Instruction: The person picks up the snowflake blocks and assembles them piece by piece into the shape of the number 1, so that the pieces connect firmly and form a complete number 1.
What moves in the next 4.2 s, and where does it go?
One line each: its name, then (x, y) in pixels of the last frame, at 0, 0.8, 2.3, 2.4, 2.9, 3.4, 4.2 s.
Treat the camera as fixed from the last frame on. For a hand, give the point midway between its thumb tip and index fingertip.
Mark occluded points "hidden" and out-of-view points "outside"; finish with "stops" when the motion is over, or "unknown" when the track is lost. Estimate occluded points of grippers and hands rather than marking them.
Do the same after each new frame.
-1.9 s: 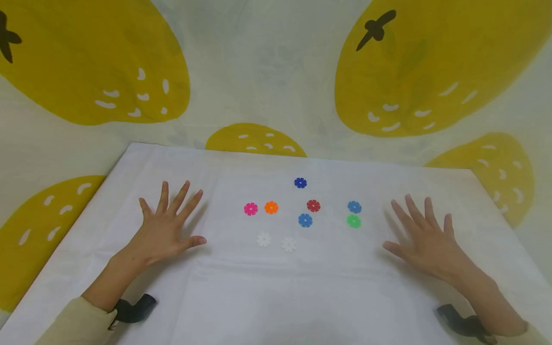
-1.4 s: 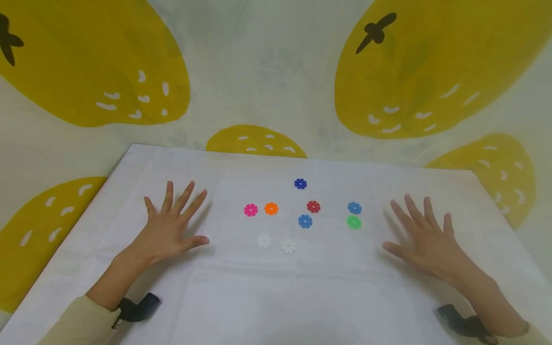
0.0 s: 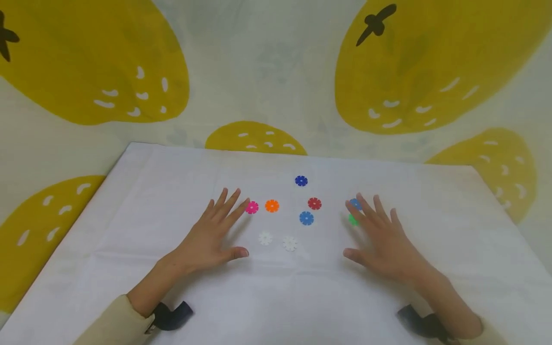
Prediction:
left hand: (254, 227) (274, 235) (273, 242) (273, 242) (274, 240) (276, 237) (278, 238)
right hand: (351, 228) (303, 237) (292, 245) (293, 245) (292, 244) (291, 236) (291, 236)

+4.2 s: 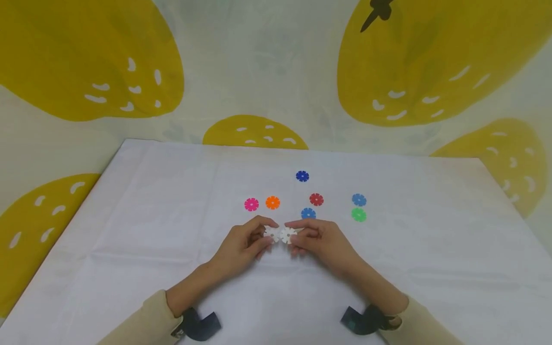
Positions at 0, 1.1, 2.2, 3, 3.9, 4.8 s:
white snowflake block: (272, 233) (275, 241) (275, 237) (276, 233) (268, 242) (260, 238)
white snowflake block: (285, 235) (285, 245) (285, 240) (286, 235) (278, 244) (271, 239)
left hand: (280, 236) (278, 247) (279, 239) (280, 235) (283, 245) (278, 245)
right hand: (294, 233) (292, 245) (293, 239) (295, 235) (287, 243) (294, 233)

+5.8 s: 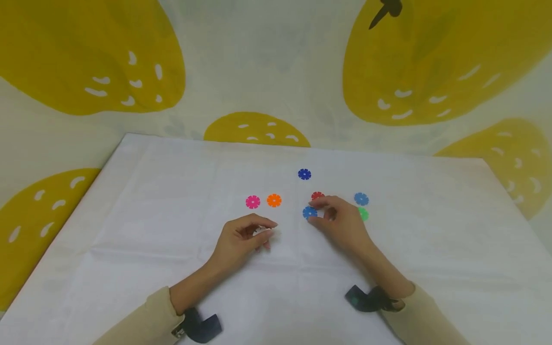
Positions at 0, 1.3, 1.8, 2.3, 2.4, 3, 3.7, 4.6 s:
white snowflake block: (257, 232) (257, 231) (257, 230) hidden hidden hidden (263, 239) (261, 245)
light blue snowflake block: (310, 213) (311, 212) (306, 215) (296, 223) (294, 224) (289, 224) (288, 229) (283, 237)
right hand: (316, 212) (311, 213) (307, 217) (300, 221) (298, 223) (293, 223) (293, 232) (292, 241)

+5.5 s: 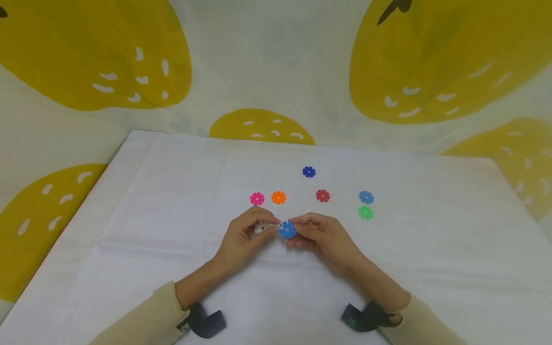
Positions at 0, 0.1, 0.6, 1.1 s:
right hand: (297, 227) (297, 227) (295, 230) (309, 218)

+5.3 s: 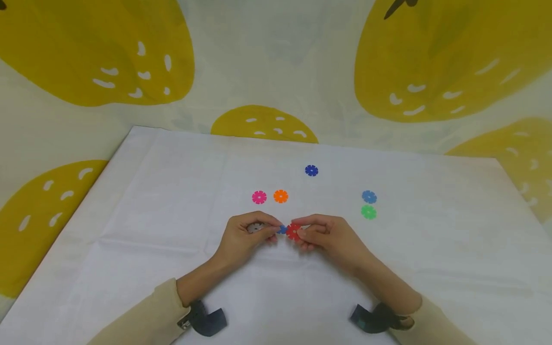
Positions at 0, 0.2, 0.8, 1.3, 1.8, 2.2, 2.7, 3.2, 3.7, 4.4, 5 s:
white snowflake block: (254, 227) (253, 229) (253, 230) (253, 230) (254, 232) (254, 230) (259, 237) stops
white snowflake block: (261, 226) (261, 228) (261, 229) (261, 229) (262, 230) (263, 228) (266, 237) stops
right hand: (301, 229) (300, 232) (297, 239) (297, 233) (296, 232) (304, 227) (299, 232) (313, 226) (365, 209) (380, 209) (374, 210)

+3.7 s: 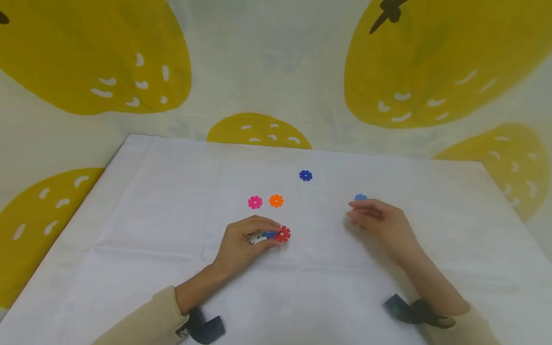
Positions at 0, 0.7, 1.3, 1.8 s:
right hand: (357, 211) (371, 212) (367, 213) (363, 213)

